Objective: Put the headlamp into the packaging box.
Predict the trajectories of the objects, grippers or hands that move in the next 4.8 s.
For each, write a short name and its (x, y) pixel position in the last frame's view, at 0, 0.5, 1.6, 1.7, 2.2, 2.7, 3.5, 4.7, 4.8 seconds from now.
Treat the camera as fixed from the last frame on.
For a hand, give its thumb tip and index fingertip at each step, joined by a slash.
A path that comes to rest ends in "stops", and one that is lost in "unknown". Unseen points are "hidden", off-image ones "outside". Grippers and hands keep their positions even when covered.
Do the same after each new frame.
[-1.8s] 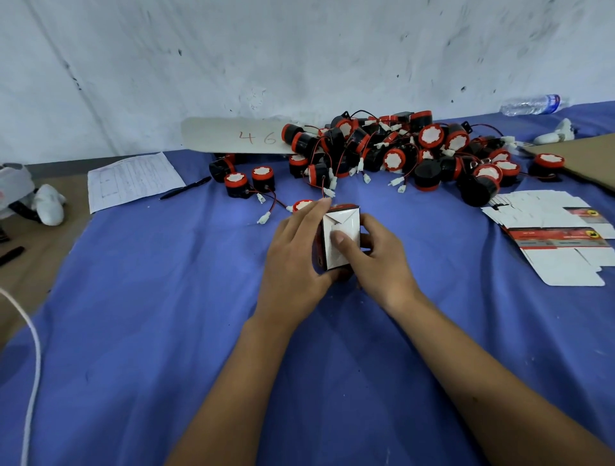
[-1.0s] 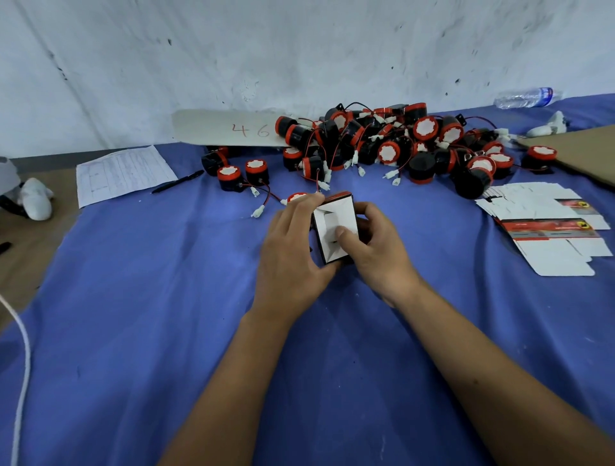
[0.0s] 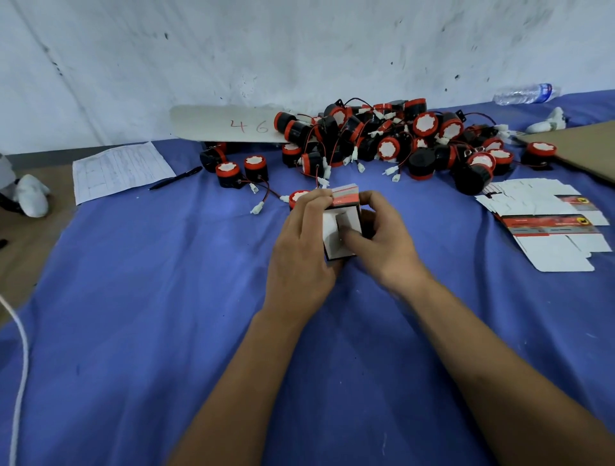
red and white packaging box: (341, 225) (333, 229) (269, 238) (276, 244) (292, 254) (302, 247) (298, 247) stops
red and black headlamp: (298, 198) (298, 198) (317, 242) (292, 224) (293, 235) (297, 240) hidden hidden hidden
left hand: (344, 245)/(333, 197) (324, 260)/(316, 214) (245, 245)/(241, 240) (259, 236)/(258, 231) (283, 245)/(286, 231) (295, 235)/(295, 222) (298, 247)/(309, 224) (298, 235)/(298, 236) (299, 234)/(300, 235)
right hand: (343, 230)/(341, 208) (324, 258)/(313, 235) (308, 255)/(294, 225) (298, 243)/(284, 194) (313, 235)/(268, 221) (328, 223)/(325, 207) (307, 227)/(312, 221) (311, 223)/(300, 228) (312, 223)/(302, 226)

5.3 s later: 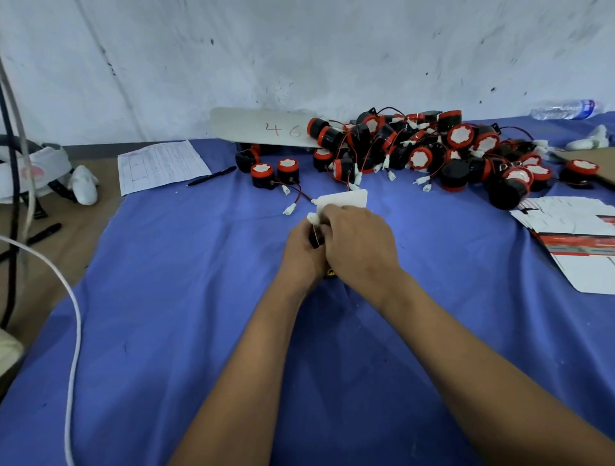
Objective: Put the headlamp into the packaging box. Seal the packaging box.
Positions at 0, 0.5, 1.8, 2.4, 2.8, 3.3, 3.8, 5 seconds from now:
red and white packaging box: (327, 245) (335, 250) (334, 246) (351, 247) (354, 251) (354, 253) (355, 261) (355, 258)
left hand: (329, 235)/(334, 239) (332, 240)/(343, 231) (341, 268)/(341, 235) (338, 231)/(343, 226) (341, 242)/(343, 224) (344, 242)/(344, 219) (326, 247)/(344, 250) (352, 277)/(351, 233)
right hand: (331, 220)/(328, 222) (323, 212)/(326, 233) (347, 247)/(347, 257) (367, 220)/(352, 230) (411, 209)/(396, 210) (361, 235)/(360, 221) (367, 248)/(362, 250) (362, 243)/(351, 237)

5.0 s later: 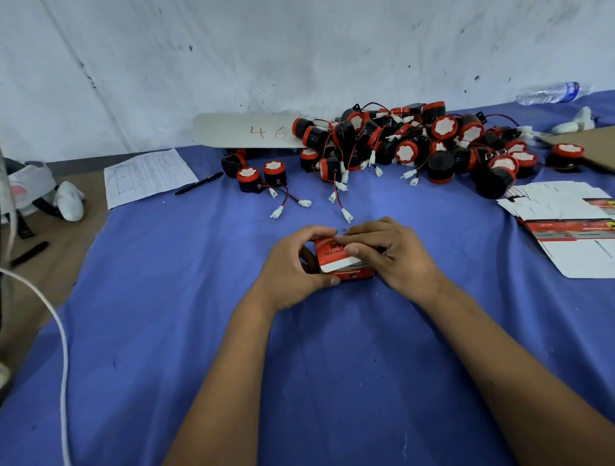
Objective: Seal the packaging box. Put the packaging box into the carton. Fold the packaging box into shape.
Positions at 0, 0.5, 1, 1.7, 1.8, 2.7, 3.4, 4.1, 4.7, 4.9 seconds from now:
red and white packaging box: (341, 258) (342, 258) (344, 254) (342, 253) (342, 252) outside hidden hidden hidden hidden
red and white packaging box: (572, 233) (572, 233) (572, 233) (572, 233) (572, 233) (572, 233) (572, 233) (555, 221) (325, 243) (316, 252)
left hand: (340, 278)/(336, 234) (341, 277)/(337, 232) (332, 255)/(329, 245) (329, 256)/(326, 248) (331, 261)/(328, 250) outside outside (520, 212)/(517, 215) (309, 211)/(345, 214) (294, 199)/(345, 217)
right hand: (347, 243)/(337, 238) (344, 244)/(339, 232) (341, 248)/(344, 242) (359, 253)/(348, 244) (364, 259)/(346, 246) outside outside (578, 211)/outside (306, 258)/(339, 187) (294, 293)/(321, 195)

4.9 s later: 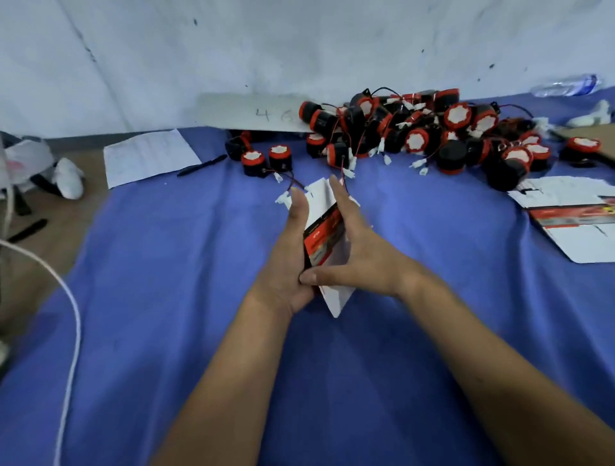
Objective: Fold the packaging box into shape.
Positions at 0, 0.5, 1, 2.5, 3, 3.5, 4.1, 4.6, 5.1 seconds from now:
red and white packaging box: (325, 238) (318, 258) (317, 267) (364, 219) (342, 220) (337, 223) (351, 217) (336, 218) (349, 218)
left hand: (306, 181)/(356, 203) (302, 252)/(317, 237) (305, 258)/(317, 241) (333, 234)/(353, 199) (328, 206)/(349, 199) (336, 210)/(318, 192) (329, 210)/(336, 187) (305, 201)/(306, 194) (322, 212)/(329, 186)
right hand: (301, 279)/(331, 180) (316, 301)/(314, 191) (298, 313)/(303, 196) (357, 220)/(361, 196) (354, 210)/(359, 172) (351, 216)/(335, 176) (367, 196)/(345, 186) (340, 221)/(343, 189) (352, 222)/(351, 199)

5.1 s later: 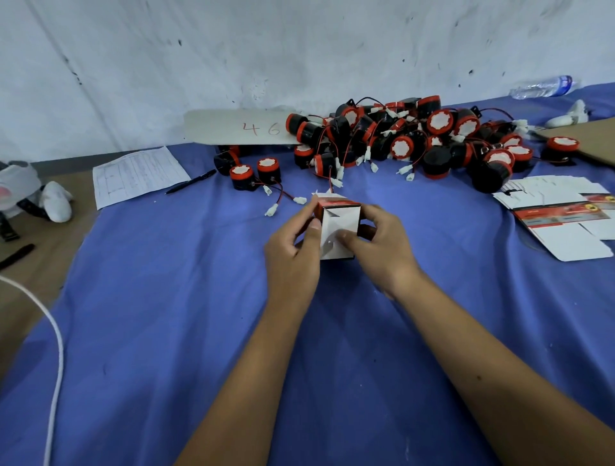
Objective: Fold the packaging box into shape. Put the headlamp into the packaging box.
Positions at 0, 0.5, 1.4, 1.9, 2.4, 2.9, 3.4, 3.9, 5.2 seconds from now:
red and white packaging box: (337, 228) (341, 224) (332, 223) (293, 232) (274, 231) (297, 236) (305, 247) (309, 252) (320, 240)
red and black headlamp: (325, 166) (325, 166) (325, 166) (325, 166) (326, 208) (353, 238) (309, 224) (312, 236) hidden
left hand: (310, 224)/(315, 197) (314, 222)/(315, 195) (331, 215)/(327, 216) (270, 242)/(273, 238) (250, 249)/(254, 240) (273, 245)/(278, 232) (288, 238)/(295, 246) (287, 230)/(299, 243) (322, 241)/(324, 237)
right hand: (341, 232)/(338, 209) (343, 230)/(345, 201) (327, 255)/(336, 236) (338, 197)/(328, 190) (413, 219)/(398, 215) (343, 252)/(345, 218) (302, 245)/(309, 207) (315, 241)/(325, 225) (328, 222)/(329, 224)

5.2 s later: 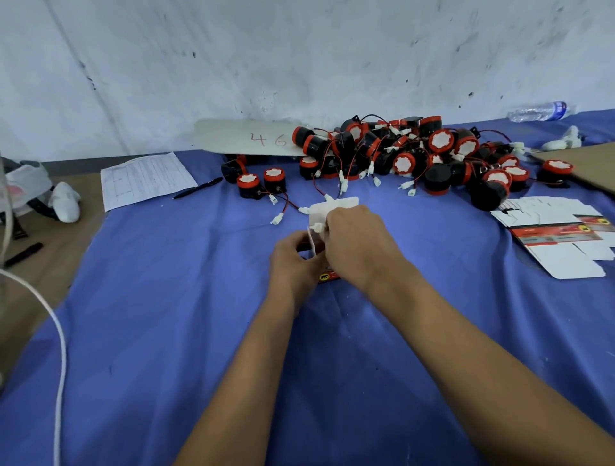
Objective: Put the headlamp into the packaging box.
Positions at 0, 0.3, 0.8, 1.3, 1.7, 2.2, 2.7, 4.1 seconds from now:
red and white packaging box: (325, 250) (328, 251) (336, 245) (335, 246) (336, 239) (342, 206) (346, 247) (335, 235)
left hand: (327, 251)/(328, 247) (342, 274)/(334, 252) (320, 266)/(316, 215) (331, 265)/(341, 249) (336, 266)/(343, 259) (326, 262)/(322, 237) (331, 264)/(338, 248) (319, 229)/(318, 250)
right hand: (333, 233)/(335, 235) (338, 234)/(329, 230) (342, 232)/(343, 238) (347, 219)/(347, 219) (334, 224)/(332, 235) (309, 215)/(329, 237) (322, 235)/(328, 249) (329, 257)/(336, 276)

